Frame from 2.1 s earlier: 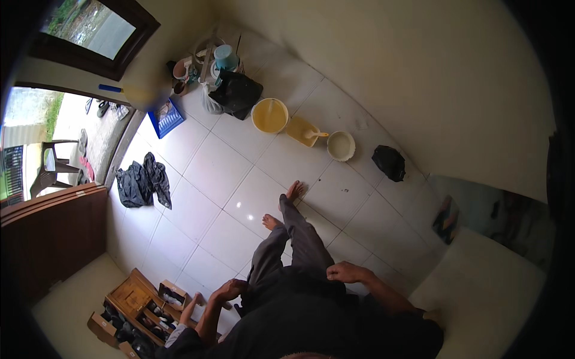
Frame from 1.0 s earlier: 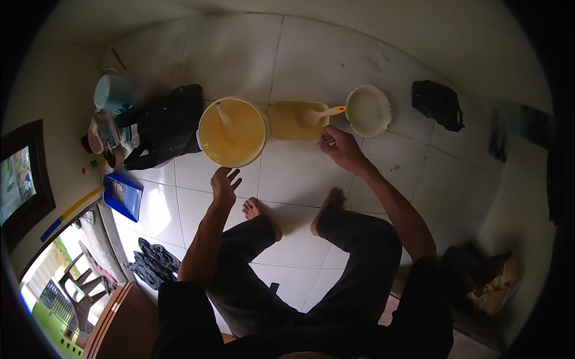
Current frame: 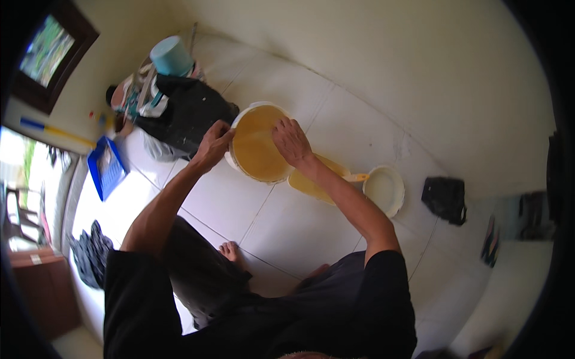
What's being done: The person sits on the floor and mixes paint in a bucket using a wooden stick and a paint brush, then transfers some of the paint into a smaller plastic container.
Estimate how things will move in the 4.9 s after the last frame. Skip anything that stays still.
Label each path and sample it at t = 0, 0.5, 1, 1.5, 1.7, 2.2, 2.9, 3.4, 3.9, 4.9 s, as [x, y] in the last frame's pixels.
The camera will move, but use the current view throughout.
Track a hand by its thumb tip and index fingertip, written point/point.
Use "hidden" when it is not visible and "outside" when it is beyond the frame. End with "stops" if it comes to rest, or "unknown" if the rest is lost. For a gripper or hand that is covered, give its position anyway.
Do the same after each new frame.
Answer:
white paint bucket: [261, 143] [265, 161] [274, 163] [260, 155] [270, 154] [270, 158] stops
wooden stirring stick: [270, 131] [286, 146] [292, 166] [277, 169] [279, 175] [288, 167] [286, 171] [278, 175] stops
left hand: [232, 127]/[230, 133] [252, 137]/[245, 138] [251, 132]/[242, 131] [233, 130]/[227, 133] [251, 128]/[242, 128] [240, 129]/[233, 132] [242, 127]/[234, 129] [245, 129]/[236, 129] stops
right hand: [280, 138]/[280, 137] [309, 150]/[310, 149] [293, 166]/[297, 170] [293, 173]/[294, 174] [293, 172]/[295, 172] [286, 174]/[292, 174] [285, 175]/[290, 176] [278, 179]/[286, 178] [282, 176]/[289, 176] [282, 176]/[289, 175]

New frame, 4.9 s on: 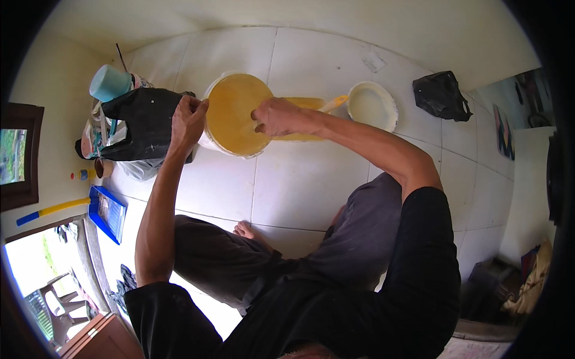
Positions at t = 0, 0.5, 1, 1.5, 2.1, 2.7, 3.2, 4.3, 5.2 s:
white paint bucket: [238, 115] [238, 114] [241, 115] [237, 120] [225, 113] [232, 104] [241, 100] [233, 106] [233, 101]
wooden stirring stick: [252, 123] [251, 124] [266, 101] [242, 99] [237, 95] [256, 87] [266, 84] [271, 84] [282, 78]
left hand: [206, 100]/[199, 106] [207, 100]/[199, 106] [213, 103]/[204, 104] [218, 107]/[210, 104] [229, 104]/[215, 97] [253, 97]/[237, 88] [261, 96]/[245, 85] [263, 99]/[246, 90] [266, 96]/[251, 88]
right hand: [263, 129]/[270, 124] [266, 128]/[272, 122] [272, 106]/[277, 99] [248, 98]/[255, 106] [242, 92]/[243, 99] [261, 81]/[263, 89] [272, 78]/[271, 88] [273, 79]/[271, 87] [279, 74]/[274, 82]

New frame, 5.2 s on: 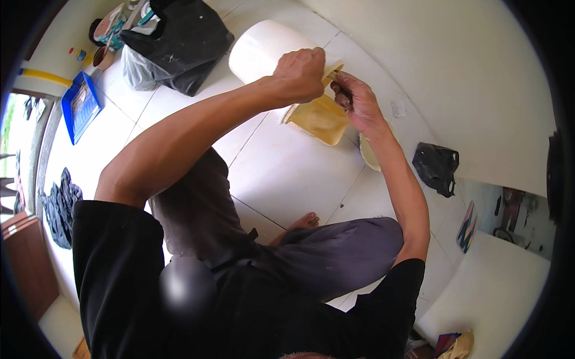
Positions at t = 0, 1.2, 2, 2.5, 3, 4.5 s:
white paint bucket: [280, 68] [301, 70] [283, 72] [263, 70] [246, 77] [246, 77]
wooden stirring stick: [332, 77] [330, 76] [286, 76] [276, 82] stops
round paint-stained bowl: [374, 149] [374, 149] [374, 149] [374, 149] [374, 149] [406, 106]
left hand: [319, 84]/[312, 68] [310, 84]/[305, 67] [253, 51]/[250, 48] [223, 51]/[223, 53] [201, 61]/[198, 62] [250, 23]/[243, 3]
right hand: [341, 74]/[331, 77] [333, 71]/[330, 81] [291, 86]/[291, 75] [285, 89]/[287, 88] [399, 90]/[402, 89] [417, 134]/[415, 132]

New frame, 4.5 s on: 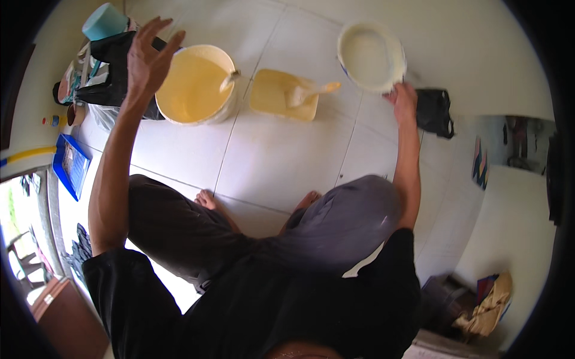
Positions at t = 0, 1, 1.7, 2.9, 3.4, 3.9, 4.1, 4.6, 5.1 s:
wooden stirring stick: [228, 82] [228, 82] [228, 82] [228, 82] [227, 76] [220, 65] [214, 61] [200, 66] [198, 64]
yellow-handled paint brush: [312, 92] [312, 92] [312, 92] [312, 92] [312, 92] [312, 92] [312, 92] [311, 96] [300, 85]
round paint-stained bowl: [371, 57] [306, 52] [300, 52] [379, 87] [357, 96] stops
right hand: [393, 81]/[391, 79] [341, 66]/[344, 65] [337, 66]/[339, 63] [388, 109]/[385, 106] [368, 115]/[365, 116] [356, 86]/[363, 83] [316, 82]/[320, 75] [337, 95]/[333, 91] [303, 84]/[305, 83]

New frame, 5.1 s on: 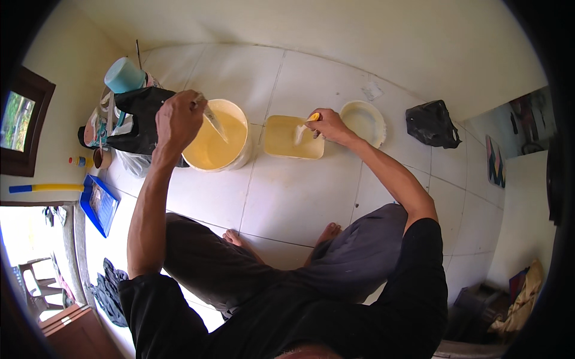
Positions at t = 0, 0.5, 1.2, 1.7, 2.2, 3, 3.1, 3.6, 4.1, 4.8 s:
wooden stirring stick: [213, 119] [244, 99] [290, 129] [307, 114] [323, 117] [305, 118] [294, 118] [331, 126] [313, 132] [314, 140]
yellow-handled paint brush: [305, 127] [306, 124] [305, 123] [315, 127] [313, 139] [305, 135] [300, 131] [281, 135] [269, 130] [267, 119]
left hand: [202, 101]/[196, 100] [240, 77]/[233, 74] [294, 102]/[291, 103] [320, 94]/[312, 94] [337, 113]/[328, 106] [299, 114]/[305, 110] [289, 124]/[298, 118] [285, 124]/[280, 121] [266, 114]/[259, 119] [264, 105]/[257, 111]
right hand: [308, 126]/[311, 123] [309, 120]/[311, 120] [307, 119]/[310, 117] [320, 121]/[320, 118] [317, 138]/[312, 132] [311, 134]/[311, 126] [305, 128]/[309, 123] [278, 132]/[285, 126] [326, 133]/[331, 126] [334, 136]/[332, 135]

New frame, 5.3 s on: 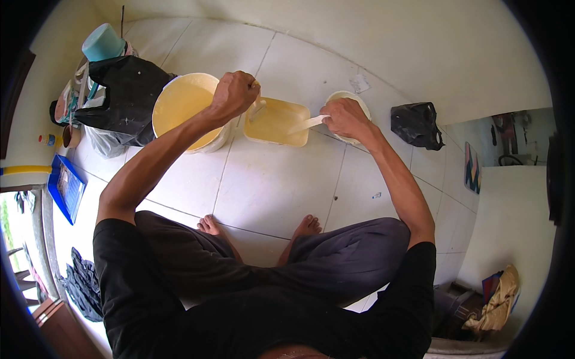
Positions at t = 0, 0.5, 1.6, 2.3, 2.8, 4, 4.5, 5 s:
wooden stirring stick: [308, 123] [294, 120] [296, 125] [296, 112] [297, 119] [315, 115] [318, 114] [294, 112]
yellow-handled paint brush: [256, 102] [260, 99] [255, 96] [251, 93] [255, 103] [251, 90] stops
left hand: [254, 86]/[250, 90] [256, 85]/[253, 90] [250, 81]/[247, 82] [243, 78]/[239, 83] [257, 81]/[254, 83] [248, 76]/[243, 78] stops
right hand: [331, 120]/[335, 120] [312, 117]/[318, 119] [312, 121]/[319, 121] [311, 117]/[313, 117] [318, 116]/[317, 112] [324, 117]/[329, 115] [326, 117]/[330, 115] [310, 117]/[313, 115]

